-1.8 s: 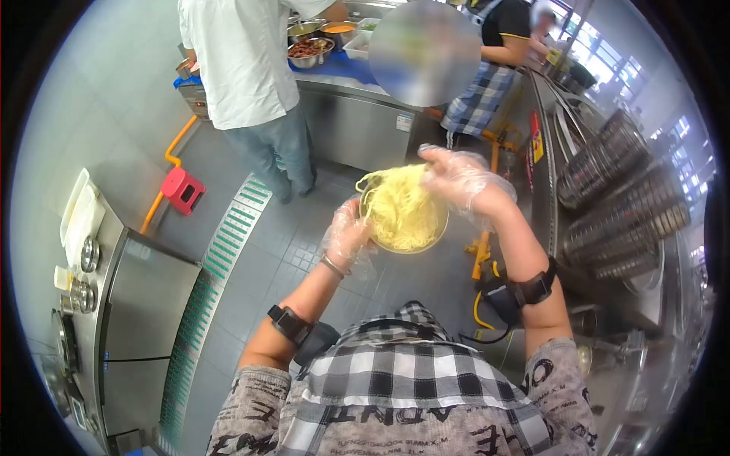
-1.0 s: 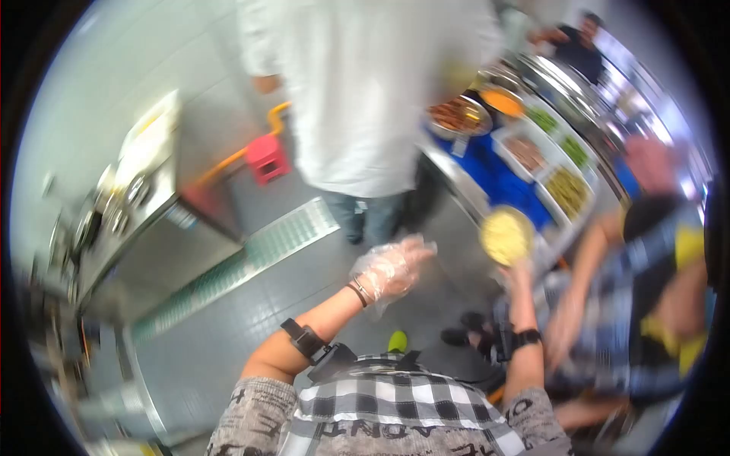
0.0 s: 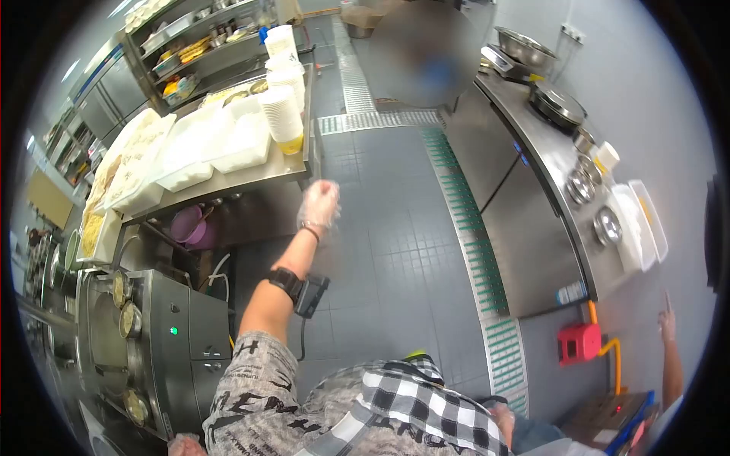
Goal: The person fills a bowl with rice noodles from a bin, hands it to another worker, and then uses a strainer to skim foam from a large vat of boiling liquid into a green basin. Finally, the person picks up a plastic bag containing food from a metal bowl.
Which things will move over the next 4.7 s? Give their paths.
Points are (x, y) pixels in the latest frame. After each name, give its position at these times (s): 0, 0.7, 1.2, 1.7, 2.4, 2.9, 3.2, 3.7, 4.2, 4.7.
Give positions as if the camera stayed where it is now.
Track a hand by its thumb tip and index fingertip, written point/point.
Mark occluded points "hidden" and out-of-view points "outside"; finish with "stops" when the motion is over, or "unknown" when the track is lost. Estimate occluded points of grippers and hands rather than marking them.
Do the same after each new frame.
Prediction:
white paper bowl: (277, 96) (277, 96) (277, 96) (296, 17) (543, 199) (586, 181) (596, 169) (596, 155) (598, 160) (601, 164)
left hand: (336, 187)/(335, 190) (256, 81)/(253, 86) (264, 83)/(261, 87) (265, 40)/(259, 38) (543, 176)/(549, 173) (584, 164)/(584, 172) (593, 152)/(595, 162) (589, 142)/(590, 152) (591, 147)/(591, 155) (593, 151)/(594, 157)
right hand: (495, 405)/(492, 406) (507, 240)/(505, 243) (484, 234)/(483, 239) (487, 231)/(488, 235) (555, 210)/(559, 202) (598, 213)/(594, 215) (607, 230)/(609, 232) (606, 228)/(607, 230) (611, 226)/(611, 229) (621, 217)/(623, 213)

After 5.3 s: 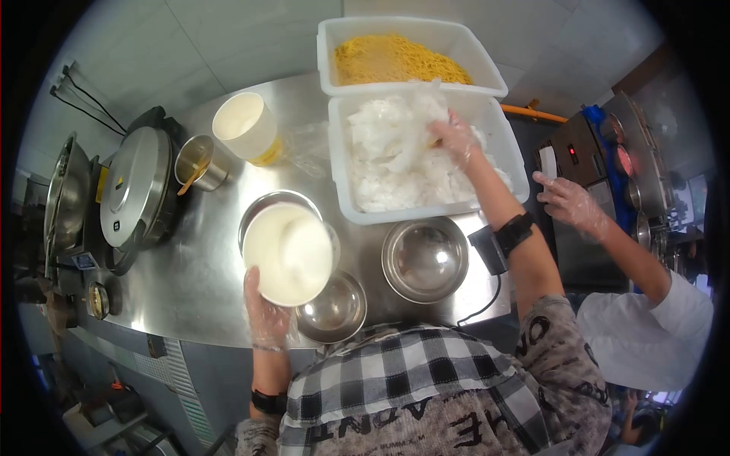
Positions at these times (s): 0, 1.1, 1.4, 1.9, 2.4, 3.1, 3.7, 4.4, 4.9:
white paper bowl: (287, 254) (382, 147) (395, 166) (421, 200) (434, 213) (389, 213) (399, 201) stops
portion of white rice noodles: (416, 128) (390, 120) (401, 162) (446, 179) (454, 189) (387, 216) (397, 207) stops
left hand: (254, 270)/(267, 253) (356, 158)/(344, 160) (368, 176)/(358, 174) (405, 194)/(411, 182) (410, 195)/(422, 190) (350, 222)/(356, 207) (359, 211)/(363, 198) (353, 208)/(356, 192) (357, 209)/(356, 193)
right hand: (426, 126)/(427, 116) (404, 133)/(408, 126) (407, 152)/(424, 144) (450, 144)/(448, 143) (461, 183)/(454, 164) (481, 193)/(484, 178) (502, 166)/(506, 151) (462, 185)/(459, 172) (511, 141)/(505, 133)

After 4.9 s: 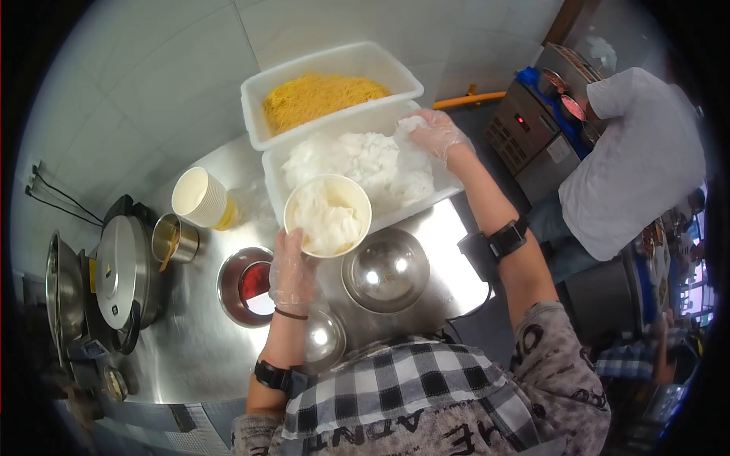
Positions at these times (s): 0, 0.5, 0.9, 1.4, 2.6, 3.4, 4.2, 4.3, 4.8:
white paper bowl: (327, 215) (326, 214) (325, 214) (323, 213) (316, 212) (480, 273) (400, 293) (351, 295) (272, 316)
portion of white rice noodles: (326, 220) (326, 219) (327, 216) (325, 214) (317, 213) (481, 276) (402, 293) (354, 296) (273, 316)
left hand: (296, 233)/(296, 222) (294, 229)/(302, 222) (294, 232)/(300, 223) (295, 234)/(298, 223) (290, 234)/(294, 226) (455, 279)/(465, 266) (374, 316)/(377, 294) (329, 321)/(328, 296) (252, 341)/(252, 320)
right hand: (407, 133)/(403, 128) (359, 106)/(350, 89) (371, 198)/(354, 174) (356, 199)/(356, 185) (356, 136)/(358, 126) (519, 345)/(516, 340) (481, 290)/(475, 275) (443, 270)/(438, 252) (307, 179)/(311, 175)

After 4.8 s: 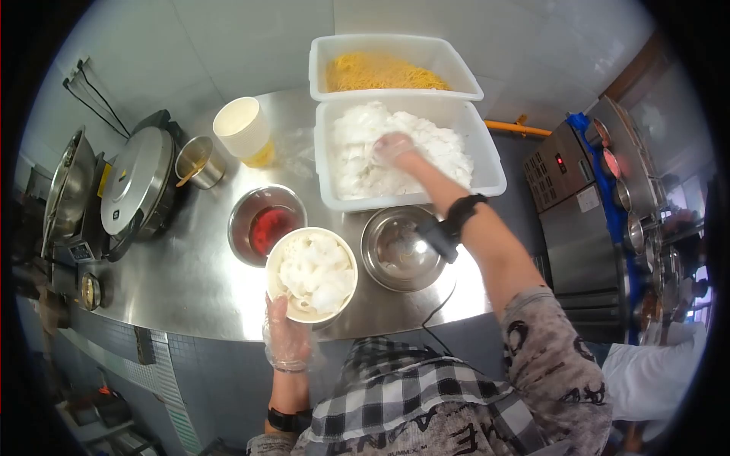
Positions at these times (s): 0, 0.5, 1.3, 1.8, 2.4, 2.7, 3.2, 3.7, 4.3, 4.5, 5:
white paper bowl: (311, 275) (316, 219) (297, 215) (331, 178) (403, 158) (403, 149) (490, 163) (540, 204) (586, 184) (586, 184) hidden
portion of white rice noodles: (314, 275) (317, 220) (300, 214) (334, 179) (404, 159) (404, 150) (493, 161) (544, 195) (593, 178) hidden hidden
left hand: (281, 297)/(284, 275) (282, 240)/(289, 222) (265, 239)/(274, 222) (303, 197)/(302, 185) (370, 165)/(383, 166) (365, 151)/(377, 151) (464, 155)/(471, 163) (538, 194)/(534, 188) (468, 357)/(462, 358) (402, 348)/(404, 343) (468, 398)/(471, 393)
right hand: (378, 151)/(381, 149) (402, 98)/(400, 103) (362, 168)/(365, 167) (389, 30)/(391, 36) (511, 107)/(496, 104) (475, 123)/(478, 118) (506, 367)/(503, 367) outside outside outside outside

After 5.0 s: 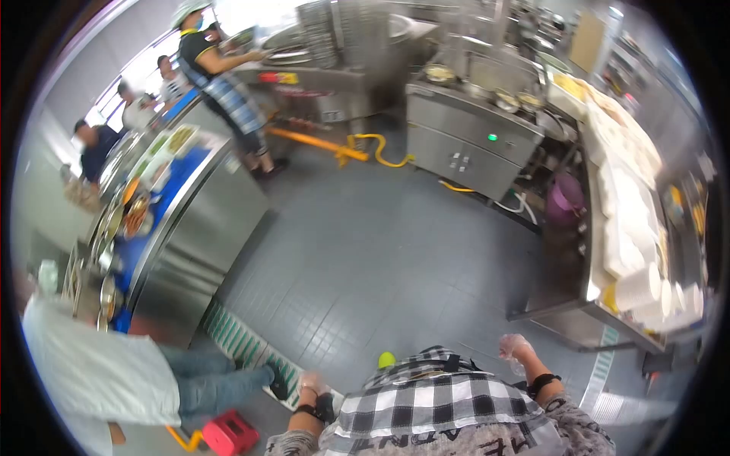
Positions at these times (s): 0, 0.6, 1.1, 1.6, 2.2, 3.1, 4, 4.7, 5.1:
cylindrical metal noodle strainer: hidden (462, 75) (462, 75) (462, 75) (462, 75) (462, 75) (472, 78) (484, 79) (487, 83)
dark-handled metal strainer: hidden hidden (510, 90) (510, 90) (510, 90) (510, 88) (512, 81) (505, 75) (505, 75)
left hand: (323, 384)/(318, 380) (386, 279)/(383, 275) (436, 238)/(433, 237) (479, 99)/(476, 106) (489, 48)/(484, 60) (499, 74)/(491, 79) (471, 52)/(468, 50) (488, 73)/(487, 69) (393, 8)/(392, 3)
right hand: (500, 355)/(503, 350) (533, 311)/(535, 310) (526, 208)/(528, 208) (506, 116)/(503, 117) (497, 63)/(492, 65) (528, 63)/(530, 65) (535, 63)/(535, 63) (483, 79)/(485, 85) (485, 81)/(481, 80)

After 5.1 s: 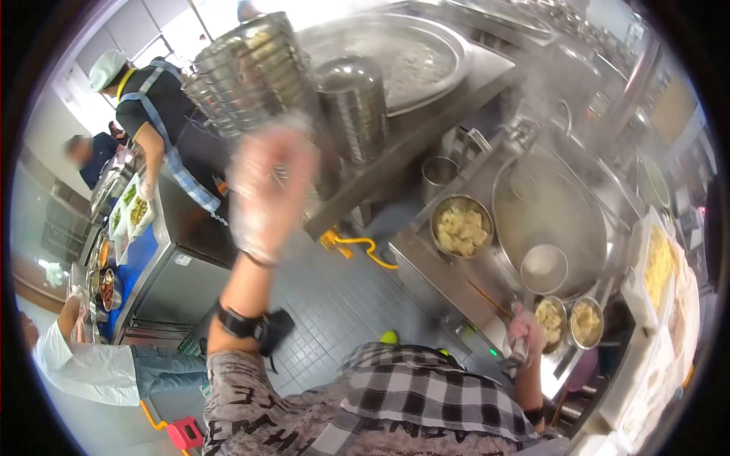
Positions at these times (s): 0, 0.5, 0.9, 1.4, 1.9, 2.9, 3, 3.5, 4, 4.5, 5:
cylindrical metal noodle strainer: (543, 269) (536, 266) (533, 271) (535, 270) (551, 209) (539, 261) (537, 263) (514, 252) (508, 235) (501, 219) (526, 167)
stainless steel bowl: (242, 36) (246, 39) outside (463, 271) (520, 261) (380, 278) (343, 282) (176, 283) (157, 251) (147, 235) hidden
left hand: (306, 156)/(300, 132) (195, 73)/(191, 66) (206, 34)/(212, 33) (432, 292)/(437, 265) (505, 270)/(489, 244) (364, 309)/(356, 277) (333, 315)/(323, 288) (181, 301)/(173, 295) (160, 264)/(160, 260) (154, 247)/(145, 244) (253, 265)/(257, 268)
right hand: (524, 320)/(521, 305) (504, 335)/(506, 322) (508, 336)/(507, 326) (521, 331)/(519, 326) (534, 318)/(532, 316) (539, 305)/(537, 302) (540, 296)/(538, 296) (541, 256)/(527, 253) (549, 243)/(541, 241) (539, 207)/(538, 216) (519, 148)/(522, 144)

